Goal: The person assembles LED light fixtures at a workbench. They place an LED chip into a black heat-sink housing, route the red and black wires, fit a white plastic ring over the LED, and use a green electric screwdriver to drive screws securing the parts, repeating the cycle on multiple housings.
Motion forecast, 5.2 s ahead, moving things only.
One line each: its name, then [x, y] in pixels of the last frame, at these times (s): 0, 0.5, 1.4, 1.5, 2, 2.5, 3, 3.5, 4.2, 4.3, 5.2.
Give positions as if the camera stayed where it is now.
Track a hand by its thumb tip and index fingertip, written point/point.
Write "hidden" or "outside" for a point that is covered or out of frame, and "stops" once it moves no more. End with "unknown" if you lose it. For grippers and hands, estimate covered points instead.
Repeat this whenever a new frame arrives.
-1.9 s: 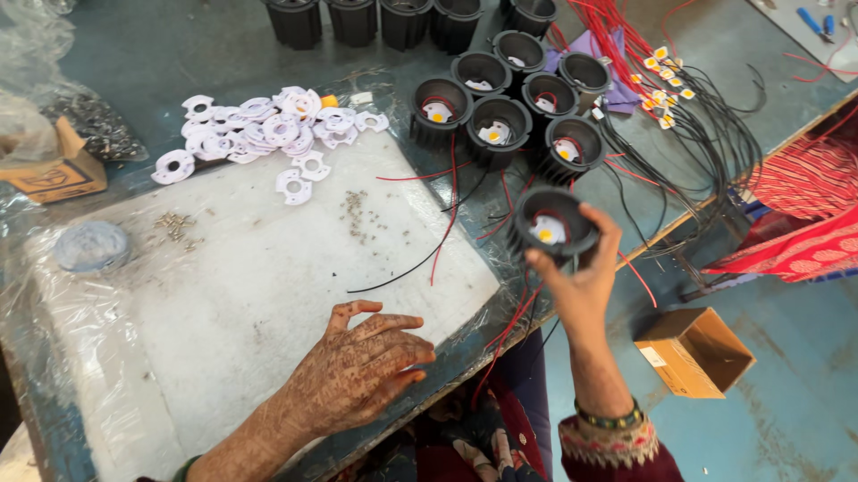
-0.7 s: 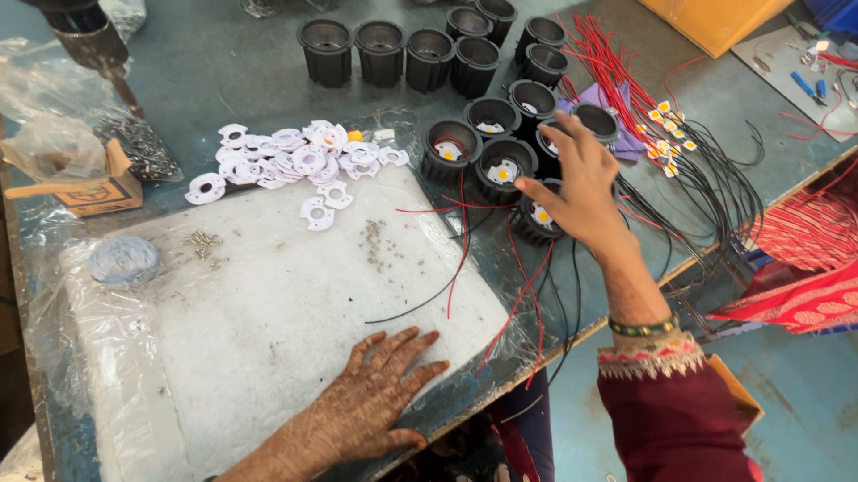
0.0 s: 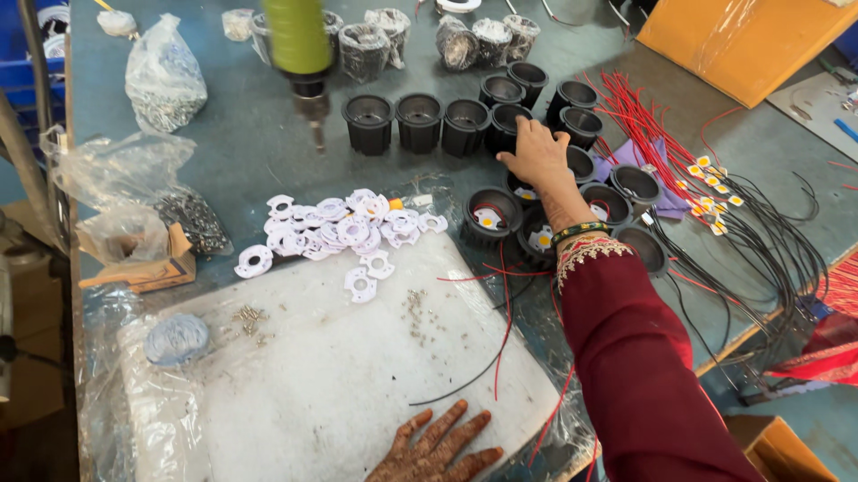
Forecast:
black heat-sink housing: [505, 129] [521, 126] [410, 378] [404, 417] [408, 427] [428, 438] [416, 433] [404, 437] stops
left hand: [473, 480]/[496, 451] [475, 479]/[495, 444] [348, 333]/[348, 309] [342, 334]/[348, 310] [369, 347]/[390, 334] [394, 376]/[411, 351] [391, 378]/[398, 354] [356, 356]/[368, 345] [323, 350]/[337, 345] [324, 344]/[337, 339] [308, 333]/[321, 329]
right hand: [492, 155]/[515, 110] [526, 95]/[538, 93] [438, 401]/[428, 388] [421, 454]/[418, 449] [436, 480]/[456, 394] [442, 473]/[446, 393] [452, 460]/[444, 389] [451, 457]/[447, 393] [746, 340]/[725, 320] [702, 276]/[704, 267] [676, 183]/[684, 184]

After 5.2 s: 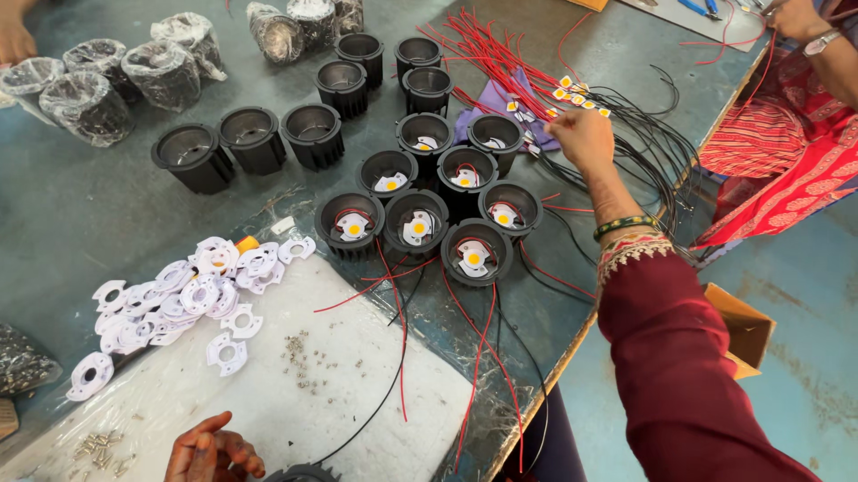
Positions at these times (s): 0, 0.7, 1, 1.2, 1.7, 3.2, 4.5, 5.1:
LED chip with red and black wires: [554, 114] outside [697, 201] [763, 246] [664, 336] outside [243, 460] [223, 466]
white plastic retaining ring: [227, 352] [227, 352] [227, 352] [227, 352] [227, 352] [227, 352] [206, 406] [213, 467]
left hand: [204, 417]/[226, 401] [217, 424]/[237, 408] [220, 436]/[236, 415] [274, 463]/[278, 431] outside outside/[249, 461] [230, 477]/[239, 465] [221, 481]/[209, 473]
right hand: [537, 118]/[545, 116] [775, 13]/[766, 30] outside outside [730, 243]/[719, 265] [393, 393]/[387, 380] [236, 392]/[226, 380] [222, 441]/[214, 435]

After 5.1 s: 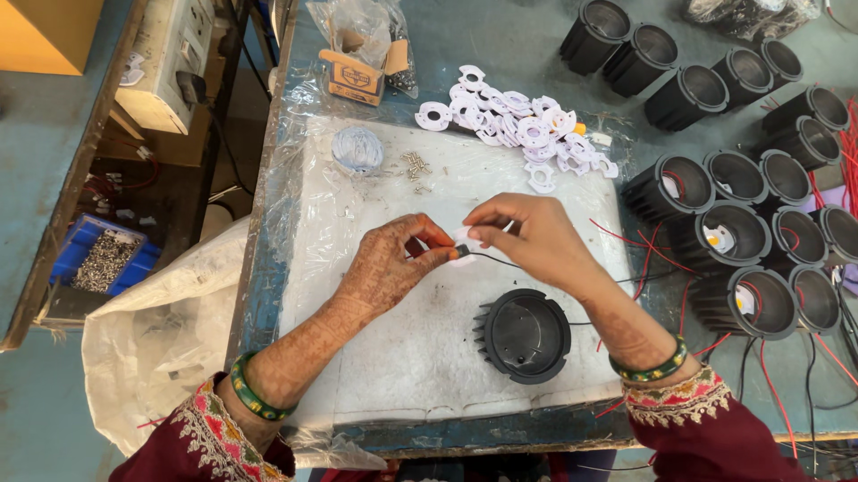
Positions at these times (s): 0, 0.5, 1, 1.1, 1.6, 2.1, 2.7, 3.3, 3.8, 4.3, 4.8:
white plastic retaining ring: [464, 245] [458, 251] [454, 242] [454, 238] [456, 244] [458, 248] [457, 262] stops
thin paste applicator stick: hidden hidden hidden hidden hidden hidden [372, 161] [375, 165] [381, 162] [399, 127] [382, 137]
left hand: [455, 258]/[443, 245] [452, 255]/[441, 246] [448, 243]/[442, 241] [447, 241]/[442, 239] [447, 245]/[443, 243] [453, 249]/[447, 248] [454, 264]/[450, 254] stops
right hand: [480, 236]/[473, 226] [467, 235]/[461, 231] [464, 230]/[460, 218] [464, 242]/[460, 218] [462, 247]/[458, 227] [461, 221]/[456, 196] [385, 164]/[384, 159] [387, 162]/[388, 158] [398, 159]/[395, 159] [419, 125]/[416, 124] [405, 127]/[399, 128]

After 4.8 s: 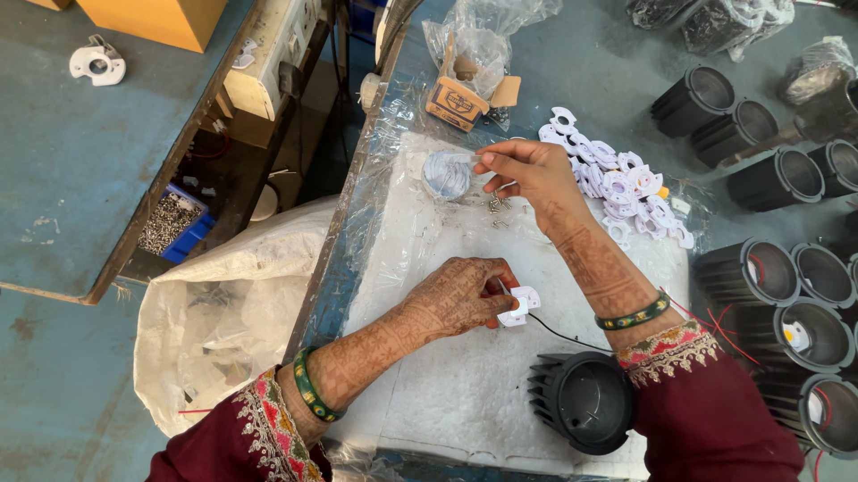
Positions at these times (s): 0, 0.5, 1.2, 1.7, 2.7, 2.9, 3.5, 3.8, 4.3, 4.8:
LED chip with red and black wires: [519, 305] [516, 301] [513, 290] [510, 291] [512, 289] [511, 289] [513, 291] [515, 293] stops
white plastic retaining ring: [519, 305] [516, 301] [511, 290] [508, 291] [509, 289] [509, 289] [511, 291] [514, 294] stops
thin paste applicator stick: [465, 162] [518, 169] [531, 290] [530, 285] [532, 285] [532, 284] [545, 285] [545, 271] [481, 181] hidden
left hand: [513, 307]/[510, 298] [506, 300]/[510, 290] [499, 286]/[505, 279] [498, 285]/[503, 280] [493, 283]/[503, 280] [492, 283]/[502, 279] [498, 285]/[504, 282] [501, 289]/[505, 285] [504, 291]/[510, 286] [508, 289]/[512, 285]
right hand: [491, 158]/[483, 156] [548, 178]/[531, 172] [557, 294]/[544, 288] [550, 297]/[541, 283] [553, 293]/[544, 276] [556, 290]/[546, 274] [576, 295]/[568, 281] [572, 274]/[564, 269] [500, 185]/[503, 174] [510, 218]/[508, 206]

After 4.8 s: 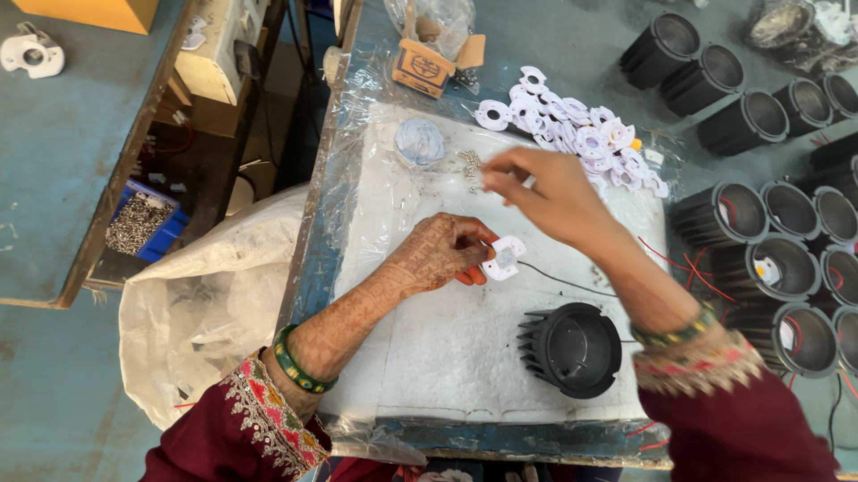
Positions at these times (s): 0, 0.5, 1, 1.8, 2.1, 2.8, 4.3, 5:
black heat-sink housing: [572, 349] [572, 349] [572, 349] [572, 349] [572, 349] [572, 349] [553, 380] [557, 379]
LED chip with red and black wires: [505, 258] [550, 274] [587, 311] [563, 341] [553, 340] [557, 341] [542, 374] [546, 373]
white plastic retaining ring: [504, 258] [550, 274] [587, 309] [564, 341] [557, 341] [560, 343] [545, 377] [550, 375]
left hand: [491, 254]/[496, 250] [528, 273]/[533, 262] [556, 319]/[576, 303] [525, 337]/[544, 342] [519, 342]/[523, 337] [518, 384]/[525, 345] [509, 435]/[539, 403] [517, 429]/[544, 401]
right hand: [487, 181]/[484, 171] [581, 286]/[571, 276] [607, 317]/[600, 305] [600, 366]/[579, 348] [592, 370]/[586, 362] [691, 438]/[695, 441] [567, 425]/[547, 327] [562, 427]/[544, 329]

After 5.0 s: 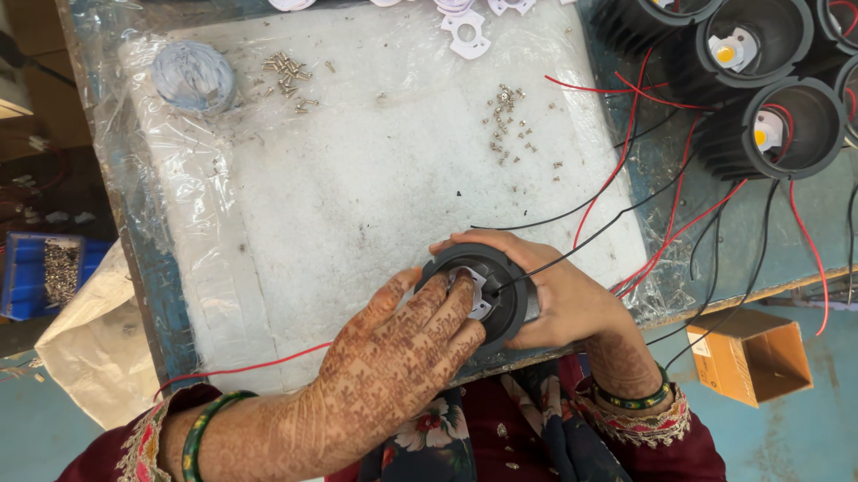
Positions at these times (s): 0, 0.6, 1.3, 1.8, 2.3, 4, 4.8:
green electric screwdriver: hidden hidden hidden hidden hidden outside [825, 12]
left hand: [445, 362]/[467, 323] [439, 363]/[464, 322] [446, 366]/[469, 329] [441, 367]/[453, 333] [444, 367]/[460, 334] stops

